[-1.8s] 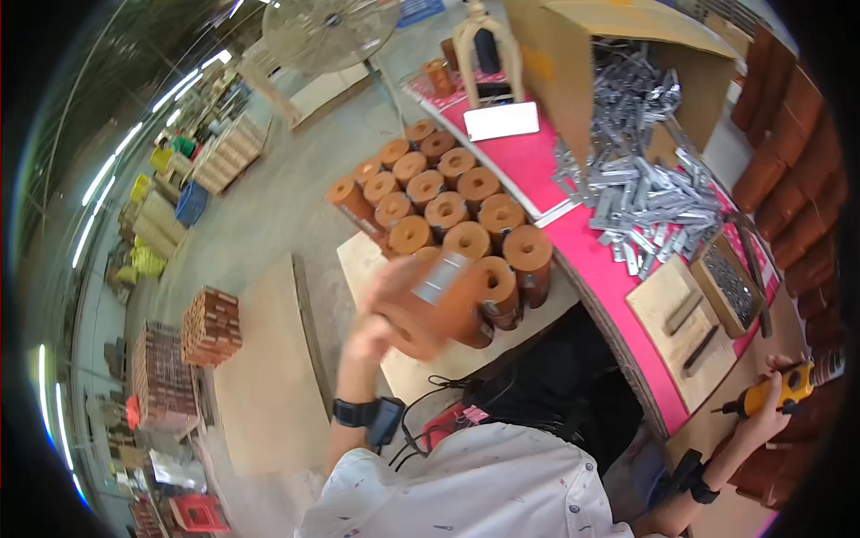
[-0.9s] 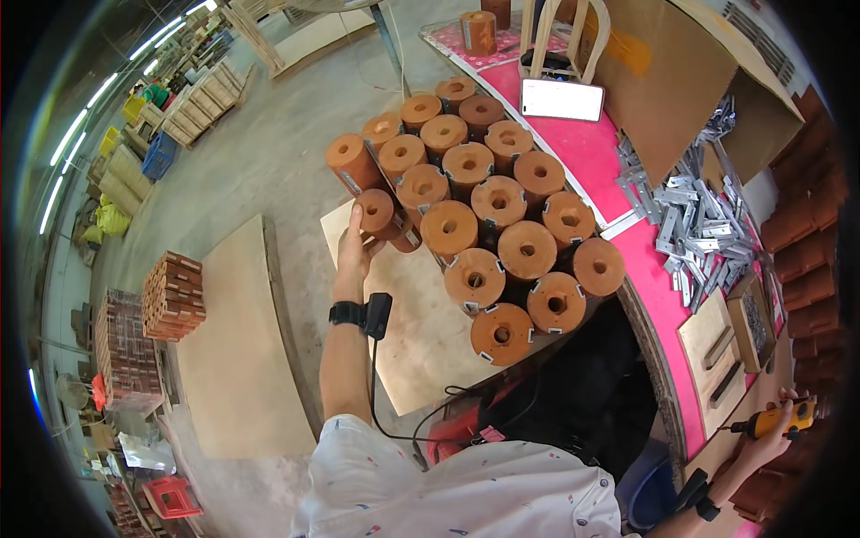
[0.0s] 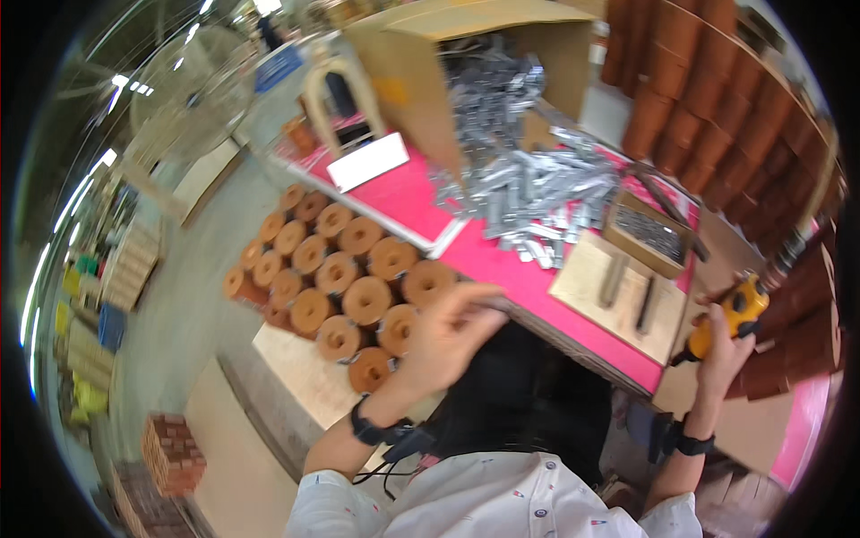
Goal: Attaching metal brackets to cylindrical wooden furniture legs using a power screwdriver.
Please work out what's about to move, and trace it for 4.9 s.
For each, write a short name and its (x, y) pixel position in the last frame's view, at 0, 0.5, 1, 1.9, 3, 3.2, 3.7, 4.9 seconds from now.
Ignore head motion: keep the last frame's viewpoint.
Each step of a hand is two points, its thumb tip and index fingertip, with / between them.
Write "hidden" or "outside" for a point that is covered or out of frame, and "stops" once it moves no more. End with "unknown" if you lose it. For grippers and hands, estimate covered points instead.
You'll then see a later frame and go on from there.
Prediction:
yellow power screwdriver: (728, 317) (751, 360) (759, 382) (729, 294) (721, 299) (724, 297) (722, 278) (725, 265)
cylindrical wooden leg: hidden (800, 272) (800, 269) (623, 275) (637, 281) stops
flat metal bracket: hidden hidden hidden hidden hidden (579, 188) (653, 250) (644, 271)
left hand: (494, 318)/(496, 290) (750, 311)/(761, 253) (799, 281)/(819, 239) (625, 257)/(603, 236) (547, 194)/(546, 183) (563, 186)/(557, 177) (645, 227)/(643, 222) (623, 229)/(624, 220)
right hand: (712, 304)/(722, 282) (721, 366)/(748, 332) (734, 374)/(755, 340) (704, 284)/(719, 266) (697, 295)/(717, 262) (700, 293)/(719, 260) (696, 272)/(713, 249) (700, 259)/(714, 237)

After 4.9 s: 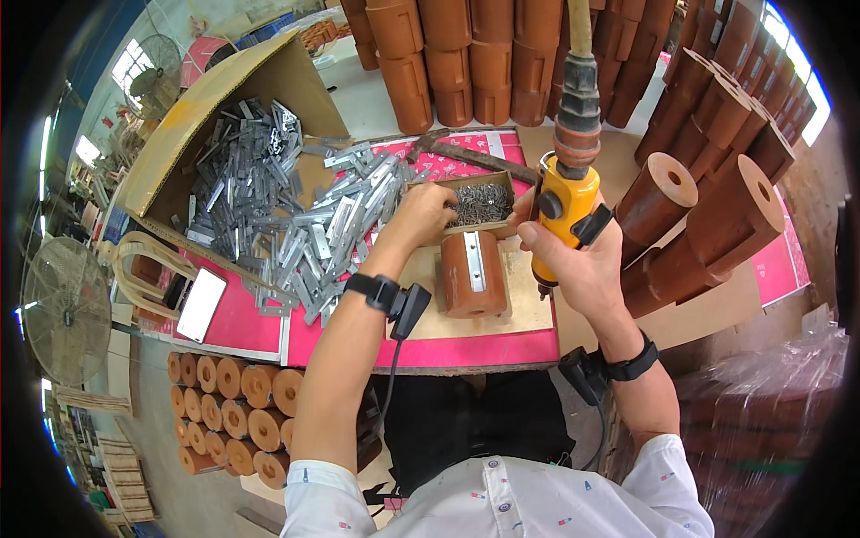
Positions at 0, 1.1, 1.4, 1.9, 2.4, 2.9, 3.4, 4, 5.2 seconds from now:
yellow power screwdriver: (563, 213) (543, 172) (539, 159) (510, 127) (503, 125) (480, 115) (477, 123) stops
small screw: hidden (433, 215) (445, 233) (474, 250) (475, 251) (472, 241) stops
left hand: (453, 210)/(451, 198) (422, 215)/(426, 207) (433, 231)/(432, 223) (469, 258)/(465, 229) (474, 260)/(469, 231) (462, 244)/(459, 221) (462, 248)/(461, 231) (464, 247)/(461, 231) (483, 306)/(456, 228)
right hand: (521, 230)/(533, 186) (497, 188)/(512, 154) (491, 171)/(505, 143) (460, 134)/(475, 109) (449, 138)/(469, 111) (435, 135)/(464, 89) (432, 145)/(462, 97) (431, 150)/(462, 95) (431, 155)/(461, 101)

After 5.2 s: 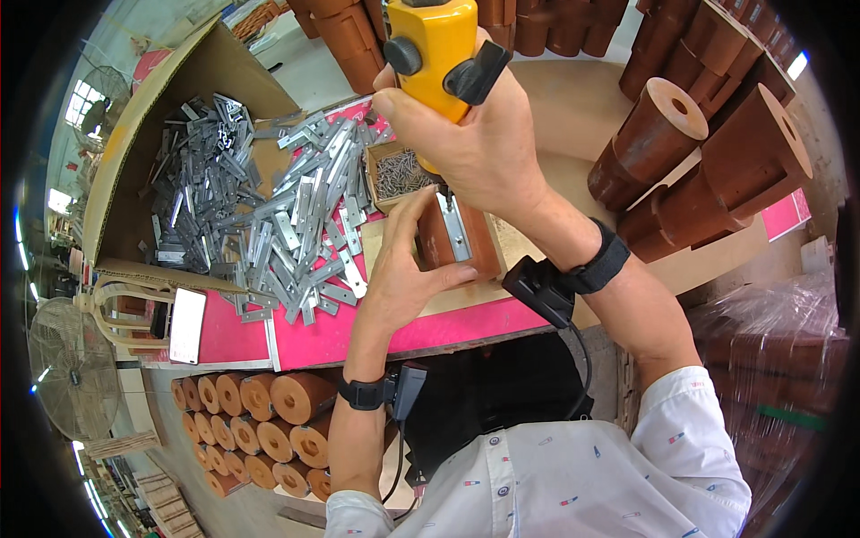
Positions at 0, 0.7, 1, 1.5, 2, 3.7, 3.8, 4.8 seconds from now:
yellow power screwdriver: (434, 67) (420, 69) (437, 68) (462, 58) (456, 59) (402, 67) (402, 67) (427, 64)
left hand: (474, 274)/(430, 190) (477, 278)/(434, 193) (476, 271)/(433, 185) (472, 251)/(444, 189) (452, 244)/(426, 189) (453, 244)/(422, 193) (453, 244)/(422, 193) (492, 285)/(425, 194)
right hand: (375, 113)/(404, 40) (366, 110)/(399, 34) (386, 101)/(412, 41) (397, 81)/(423, 41) (390, 84)/(416, 47) (353, 105)/(381, 41) (353, 105)/(380, 41) (367, 95)/(392, 42)

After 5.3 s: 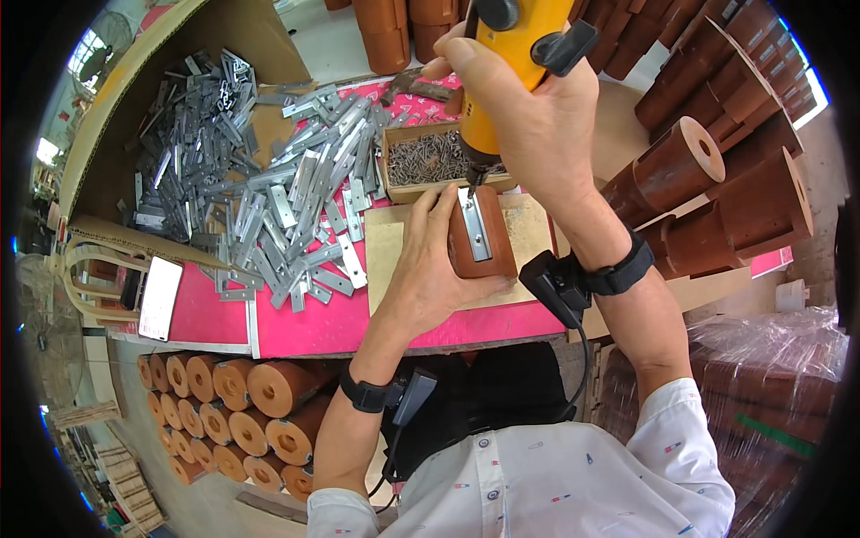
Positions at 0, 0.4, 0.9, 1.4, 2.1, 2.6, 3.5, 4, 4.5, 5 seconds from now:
yellow power screwdriver: (508, 56) (500, 61) (492, 63) (499, 64) (490, 67) (485, 66) (487, 67) (495, 68) (534, 72) (650, 132)
left hand: (502, 285)/(451, 185) (503, 285)/(450, 184) (504, 289)/(458, 192) (476, 228)/(459, 196) (477, 211)/(465, 199) (490, 204)/(473, 198) (507, 215)/(476, 201) (499, 257)/(438, 171) (467, 226)/(435, 167) (421, 163)/(425, 159)
right hand: (453, 48)/(452, 40) (443, 56)/(446, 47) (431, 71)/(453, 43) (436, 76)/(462, 40) (425, 85)/(455, 29) (421, 82)/(453, 21) (423, 90)/(456, 37) (428, 98)/(455, 47) (467, 77)/(487, 36) (603, 118)/(609, 92)

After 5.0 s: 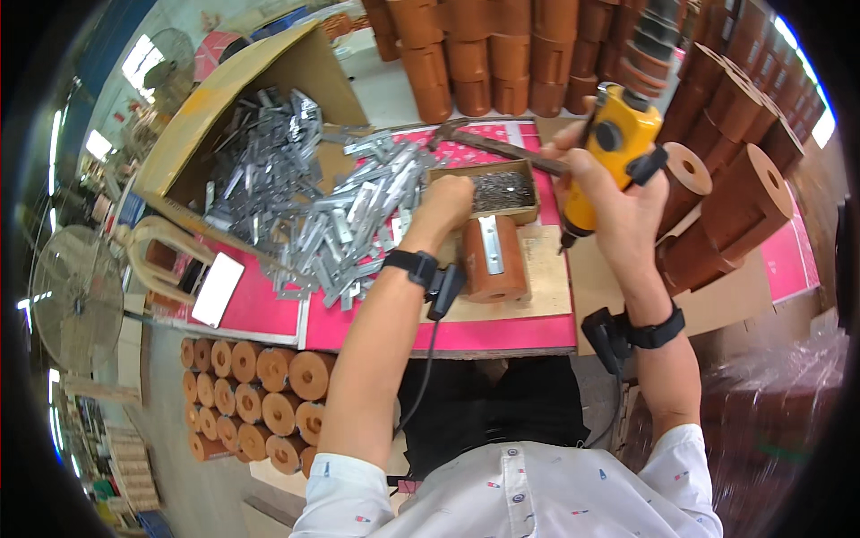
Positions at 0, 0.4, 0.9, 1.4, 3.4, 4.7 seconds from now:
yellow power screwdriver: (609, 155) (609, 164) (581, 151) (524, 142) (492, 138) (491, 142)
small screw: hidden hidden (482, 226) (490, 261) stops
left hand: (459, 202)/(464, 199) (467, 180)/(457, 172) (469, 240)/(472, 231) (487, 268)/(482, 243) (486, 260)/(478, 239) (485, 258)/(481, 240)
right hand: (569, 150)/(577, 130) (585, 155)/(585, 130) (548, 139)/(551, 101) (481, 137)/(488, 118) (447, 159)/(472, 106) (443, 166)/(472, 110)

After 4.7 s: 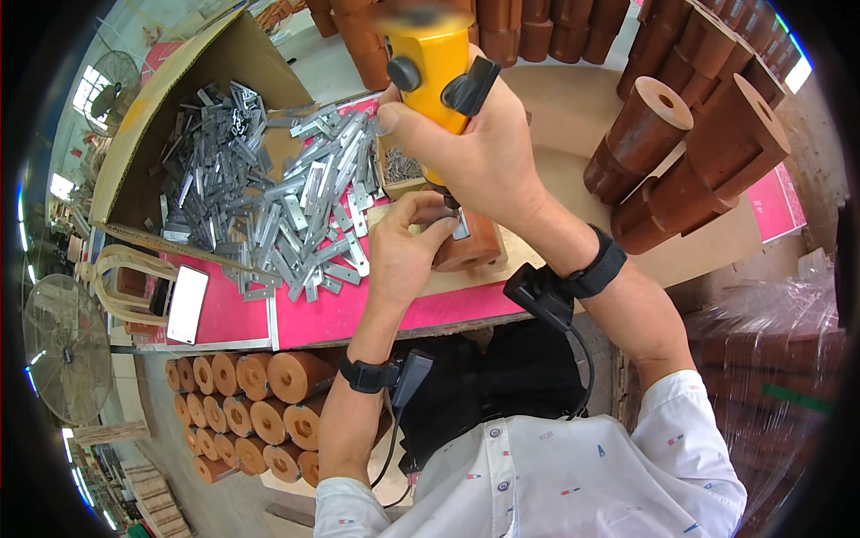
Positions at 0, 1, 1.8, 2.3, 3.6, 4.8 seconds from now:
yellow power screwdriver: (434, 87) (435, 92) (553, 115) (566, 142) (555, 144) (547, 145)
cylindrical wooden leg: (466, 234) (462, 228) (484, 225) (472, 224) stops
flat metal bracket: hidden hidden hidden hidden (311, 175) (465, 205)
left hand: (451, 222)/(445, 203) (477, 268)/(425, 178) (496, 258)/(492, 177) (452, 270)/(430, 183) (319, 184)/(310, 186) (455, 199)/(450, 181)
right hand: (380, 122)/(408, 56) (390, 139)/(414, 64) (504, 137)/(518, 77) (527, 158)/(538, 103) (513, 161)/(519, 115) (504, 158)/(511, 113)

